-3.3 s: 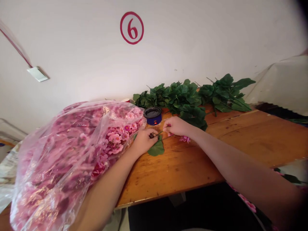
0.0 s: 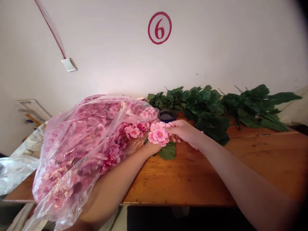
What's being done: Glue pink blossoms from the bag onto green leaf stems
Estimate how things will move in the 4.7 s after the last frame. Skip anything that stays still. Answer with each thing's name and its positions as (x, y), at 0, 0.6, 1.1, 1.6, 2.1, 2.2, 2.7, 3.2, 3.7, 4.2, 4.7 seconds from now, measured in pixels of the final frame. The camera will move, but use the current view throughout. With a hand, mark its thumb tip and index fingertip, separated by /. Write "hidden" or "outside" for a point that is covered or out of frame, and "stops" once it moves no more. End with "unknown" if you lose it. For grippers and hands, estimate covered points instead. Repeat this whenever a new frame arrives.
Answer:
right hand: (164, 129)/(170, 135) (169, 121)/(170, 130) (166, 131)/(163, 133) (160, 134)/(159, 135) (162, 135)/(159, 136) (164, 135)/(160, 135) (164, 135)/(160, 132) (163, 134)/(162, 131) (162, 139)/(158, 136) (168, 135)/(161, 128) (165, 134)/(162, 138)

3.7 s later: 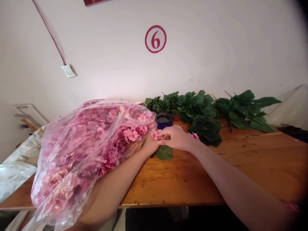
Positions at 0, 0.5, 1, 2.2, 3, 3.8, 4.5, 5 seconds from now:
pink blossom: (157, 135) (159, 137) (156, 138) (156, 135) (169, 124) (165, 133) stops
left hand: (165, 139)/(165, 140) (167, 144)/(167, 140) (165, 143)/(163, 145) (165, 139)/(166, 139) (169, 141)/(165, 137) (164, 130)/(165, 137) stops
right hand: (159, 142)/(155, 139) (165, 137)/(158, 131) (162, 137)/(159, 141) (156, 136)/(160, 139) (171, 119)/(175, 124) (166, 130)/(169, 133) (164, 130)/(167, 135) (161, 131)/(166, 136)

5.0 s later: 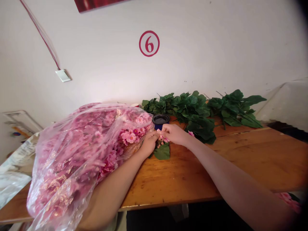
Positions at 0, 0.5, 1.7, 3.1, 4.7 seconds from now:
pink blossom: (162, 135) (164, 132) (163, 117) (171, 123) hidden
left hand: (161, 132)/(162, 139) (157, 129)/(159, 138) (166, 144)/(166, 142) (163, 141)/(162, 140) (164, 141)/(161, 141)
right hand: (159, 132)/(163, 136) (161, 128)/(166, 133) (161, 115)/(166, 118) (170, 120)/(176, 126) unknown

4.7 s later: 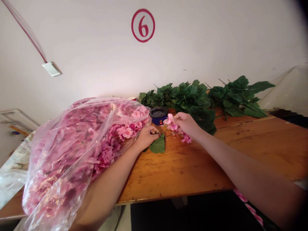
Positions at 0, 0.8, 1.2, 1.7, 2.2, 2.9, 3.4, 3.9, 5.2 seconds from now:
left hand: (161, 135)/(158, 135) (165, 135)/(161, 135) (165, 135)/(161, 138) (166, 137)/(161, 140) (165, 137)/(160, 140) (159, 136)/(161, 134) (161, 138)/(164, 132) (160, 137)/(164, 132) (165, 137)/(164, 139)

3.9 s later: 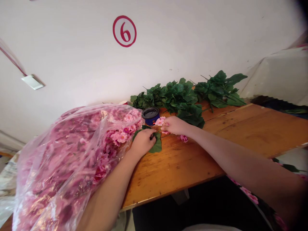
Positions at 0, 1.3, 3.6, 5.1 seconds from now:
green leaf stem: (155, 143) (156, 146) (150, 154) (151, 151)
left hand: (154, 138)/(157, 132) (159, 137)/(158, 139) (161, 139)/(157, 138) (149, 130)/(153, 140)
right hand: (162, 129)/(168, 133) (166, 133)/(172, 133) (140, 127)/(141, 124) (150, 127)/(147, 119)

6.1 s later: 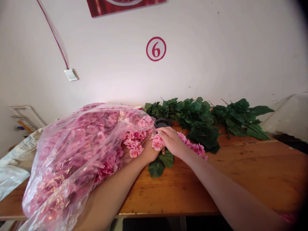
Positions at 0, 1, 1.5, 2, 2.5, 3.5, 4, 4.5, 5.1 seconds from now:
pink blossom: (157, 142) (154, 142) (157, 142) (155, 144) (154, 143) (155, 144) (153, 143) (156, 141) (167, 116)
left hand: (167, 143)/(165, 149) (165, 140)/(167, 139) (166, 145)/(165, 150) (166, 152)/(168, 150) (165, 150)/(165, 152) (166, 151)/(164, 149) unknown
right hand: (160, 132)/(156, 133) (152, 143)/(153, 137) (162, 138)/(156, 135) (161, 145)/(154, 141) (160, 143)/(154, 141) (162, 144)/(157, 140) (156, 147)/(154, 145) (160, 141)/(158, 145) (168, 115)/(168, 118)

